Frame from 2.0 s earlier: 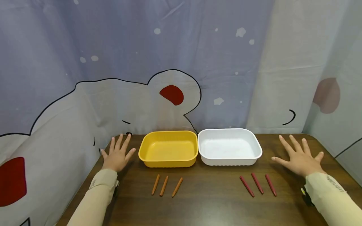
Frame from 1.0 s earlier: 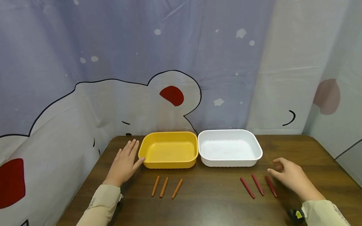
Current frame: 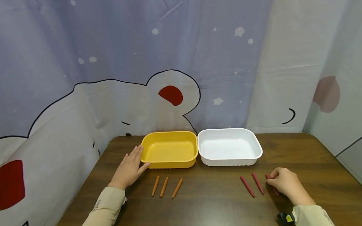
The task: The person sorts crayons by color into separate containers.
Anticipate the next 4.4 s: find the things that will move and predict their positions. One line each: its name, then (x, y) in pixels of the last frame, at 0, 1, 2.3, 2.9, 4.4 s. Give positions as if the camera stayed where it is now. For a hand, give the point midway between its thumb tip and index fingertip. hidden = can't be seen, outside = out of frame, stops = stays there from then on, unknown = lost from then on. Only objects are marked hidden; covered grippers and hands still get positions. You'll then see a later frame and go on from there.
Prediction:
red crayon: (272, 185) (268, 175) (237, 149) (220, 145) (204, 151)
right hand: (265, 178) (263, 167) (232, 143) (216, 140) (216, 141)

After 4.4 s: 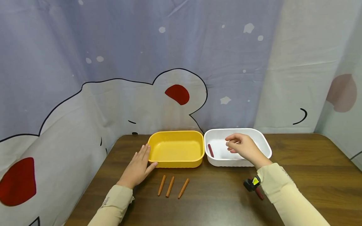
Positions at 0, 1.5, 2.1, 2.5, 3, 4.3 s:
red crayon: (268, 186) (268, 186) (267, 185) (266, 182) (265, 179) (244, 154)
right hand: (224, 141) (257, 170) (259, 178) (259, 178) (256, 174) (237, 149)

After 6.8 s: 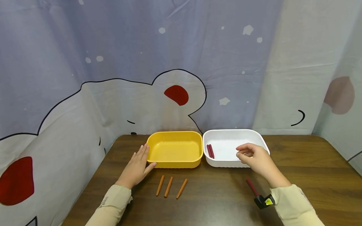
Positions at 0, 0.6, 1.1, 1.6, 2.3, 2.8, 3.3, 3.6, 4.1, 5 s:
red crayon: (253, 188) (253, 188) (254, 190) (253, 188) (248, 180) (247, 180) (241, 170) (237, 160) (229, 148) (218, 151)
right hand: (234, 152) (241, 168) (245, 178) (247, 184) (244, 179) (240, 174) (234, 164) (231, 154) (224, 144) (218, 144)

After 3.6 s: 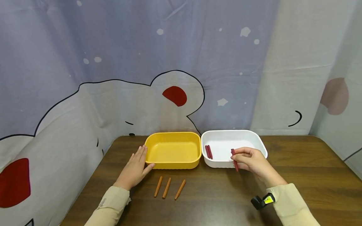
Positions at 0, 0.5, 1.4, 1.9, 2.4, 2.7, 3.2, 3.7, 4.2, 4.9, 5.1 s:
red crayon: (235, 160) (227, 149) (216, 151) stops
right hand: (229, 155) (222, 144) (216, 145) (217, 146) (203, 153) (195, 159) stops

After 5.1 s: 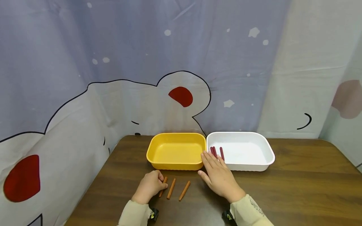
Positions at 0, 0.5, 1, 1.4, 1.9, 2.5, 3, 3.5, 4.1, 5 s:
orange crayon: (163, 186) (162, 180) (167, 175) (173, 162) (182, 150) (190, 154) stops
left hand: (163, 183) (162, 178) (168, 169) (173, 157) (182, 146) (183, 146) (177, 150) (177, 170) (174, 181) (172, 182)

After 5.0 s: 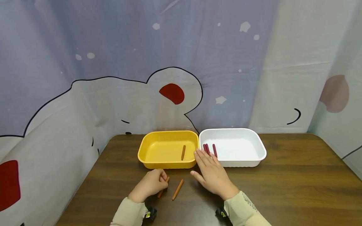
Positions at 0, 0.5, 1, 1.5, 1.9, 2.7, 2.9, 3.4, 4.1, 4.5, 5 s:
orange crayon: (163, 187) (168, 178) (169, 163) (172, 149) (172, 150) (180, 152) stops
left hand: (165, 182) (170, 170) (170, 156) (172, 142) (172, 144) (167, 147) (166, 150) (170, 167) (179, 184) (179, 186) (178, 187)

